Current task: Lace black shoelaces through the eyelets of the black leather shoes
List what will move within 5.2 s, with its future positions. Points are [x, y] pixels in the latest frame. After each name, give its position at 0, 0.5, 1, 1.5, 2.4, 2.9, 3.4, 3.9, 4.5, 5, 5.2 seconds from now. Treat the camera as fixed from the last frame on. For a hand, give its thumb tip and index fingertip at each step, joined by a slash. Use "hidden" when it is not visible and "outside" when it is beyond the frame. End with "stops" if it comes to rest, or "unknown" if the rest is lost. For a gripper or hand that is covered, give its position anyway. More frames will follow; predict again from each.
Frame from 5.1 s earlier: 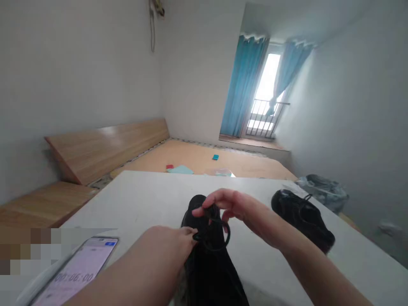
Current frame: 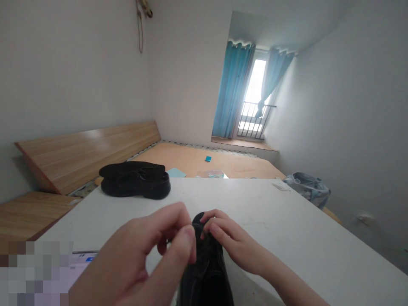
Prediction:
black leather shoe: [205, 268] [209, 270] [204, 269] [205, 271] [209, 278] [210, 274] [210, 270] [202, 274] [204, 273] stops
black shoelace: hidden [209, 253] [206, 252] [207, 254] [222, 255] [225, 258] [221, 258] [203, 236] [216, 247] [218, 249] [216, 260]
right hand: [209, 225]/[205, 243] [216, 265]/[208, 264] [207, 263]/[209, 269] [224, 293]/[215, 268] [246, 266]/[251, 254] [212, 248]/[216, 246] [213, 247]/[219, 249] [210, 241]/[212, 248] [228, 222]/[225, 230] [242, 235]/[248, 254] [221, 256]/[232, 277]

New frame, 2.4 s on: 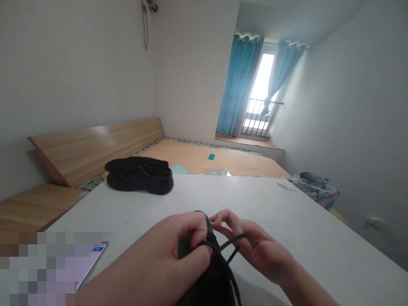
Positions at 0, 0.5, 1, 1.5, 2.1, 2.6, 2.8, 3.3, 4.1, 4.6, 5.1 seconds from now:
black leather shoe: [209, 274] [210, 270] [211, 266] [203, 269] [205, 268] [206, 269] [206, 270] [204, 274] [199, 269] [193, 271] [199, 270]
black shoelace: [223, 252] [226, 255] [222, 255] [205, 232] [217, 243] [220, 246] [217, 257] [209, 225] [196, 221] [223, 221] [219, 217]
left hand: [203, 249]/[194, 254] [203, 250]/[203, 258] [209, 266]/[206, 271] [189, 221]/[197, 235] [196, 245]/[196, 253] [198, 247]/[200, 255] [202, 252]/[202, 250] [223, 235]/[221, 246] [193, 204]/[200, 213] [188, 198]/[207, 223] [207, 212]/[208, 233]
right hand: [247, 264]/[253, 253] [213, 245]/[217, 243] [214, 244]/[221, 246] [211, 238]/[214, 244] [230, 219]/[227, 228] [244, 233]/[250, 253] [223, 254]/[233, 274] [211, 240]/[209, 249] [212, 240]/[217, 246] [257, 200]/[253, 211] [238, 220]/[236, 225]

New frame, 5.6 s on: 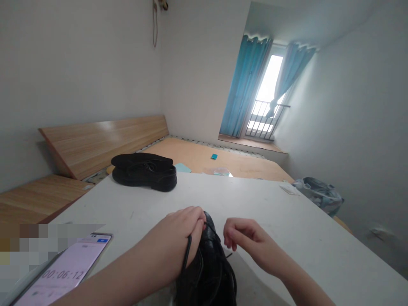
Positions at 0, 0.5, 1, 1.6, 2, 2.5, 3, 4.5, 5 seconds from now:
black leather shoe: [208, 266] [207, 268] [204, 265] [204, 265] [204, 265] [204, 267] [214, 279] [210, 264] [210, 255]
black shoelace: [214, 248] [228, 223] [221, 206] [212, 197] [204, 204] [200, 206] [236, 241] [249, 249] [249, 249]
left hand: [204, 220]/[204, 236] [201, 229]/[215, 219] [189, 207]/[185, 219] [196, 178]/[204, 198] [191, 182]/[200, 188] [193, 179]/[196, 193] [233, 244]/[239, 259] [204, 257]/[215, 258] [194, 258]/[218, 259]
right hand: [223, 230]/[226, 247] [238, 212]/[239, 222] [242, 205]/[245, 221] [233, 219]/[220, 225] [215, 237]/[202, 239] [216, 242]/[204, 254] [240, 277]/[215, 211] unknown

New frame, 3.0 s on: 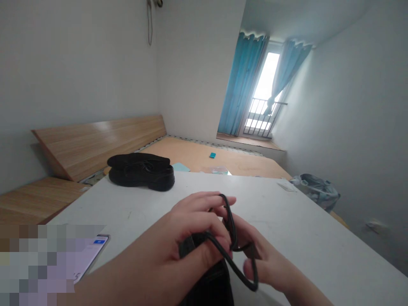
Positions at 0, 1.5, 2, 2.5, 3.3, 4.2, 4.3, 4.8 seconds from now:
black leather shoe: [207, 276] [206, 262] [206, 253] [196, 260] [188, 275] [188, 279] [188, 276] [185, 277]
black insole: hidden hidden hidden hidden [211, 268] [200, 248] [202, 250] [205, 261]
black shoelace: [231, 238] [245, 246] stops
left hand: [226, 241]/[232, 256] [200, 255]/[211, 255] [191, 256]/[215, 256] [195, 255]/[210, 261] [184, 282]/[192, 281] [178, 262]/[186, 274] [177, 262]/[186, 273] [167, 261]/[181, 272]

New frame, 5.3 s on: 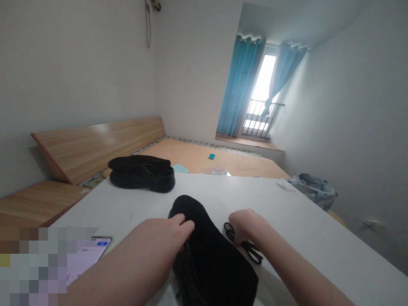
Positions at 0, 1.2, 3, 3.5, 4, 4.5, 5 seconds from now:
black leather shoe: [142, 179] [142, 179] [142, 179] [142, 179] [151, 176] [184, 242] hidden
black leather shoe: [194, 270] [190, 267] [127, 208] [120, 200] stops
black insole: [140, 162] [140, 162] [140, 162] [140, 162] [145, 162] [198, 211] [207, 249]
black insole: [217, 251] [213, 253] [126, 184] [117, 177] stops
black shoelace: [144, 167] [144, 167] [144, 167] [144, 167] [148, 167] [191, 217] [190, 247]
black shoelace: [244, 242] [194, 228] [130, 198] [121, 190] stops
left hand: [167, 243]/[188, 243] [174, 241]/[188, 248] [185, 257]/[207, 235] [186, 256]/[204, 232] [188, 257]/[204, 239] [167, 237]/[192, 209] [174, 231]/[177, 239]
right hand: [236, 248]/[235, 236] [194, 213]/[189, 207] [151, 226]/[161, 197] [158, 204]/[163, 185] [167, 181]/[171, 176] [208, 262]/[213, 233] unknown

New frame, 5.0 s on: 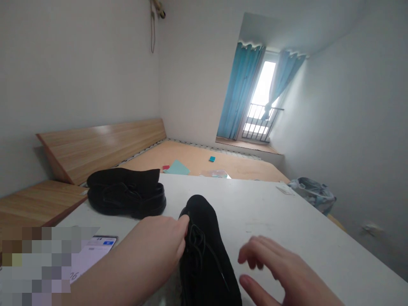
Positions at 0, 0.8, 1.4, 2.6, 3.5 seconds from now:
black leather shoe: [201, 268] [195, 260] [212, 250] [225, 258] [211, 258]
black insole: [213, 247] [210, 248] [223, 226] [221, 208] [220, 270]
black shoelace: [198, 244] [241, 200] [240, 230] stops
left hand: [181, 230]/[183, 238] [180, 233]/[182, 241] [188, 236]/[204, 226] [204, 231]/[212, 232] [194, 238]/[217, 235]

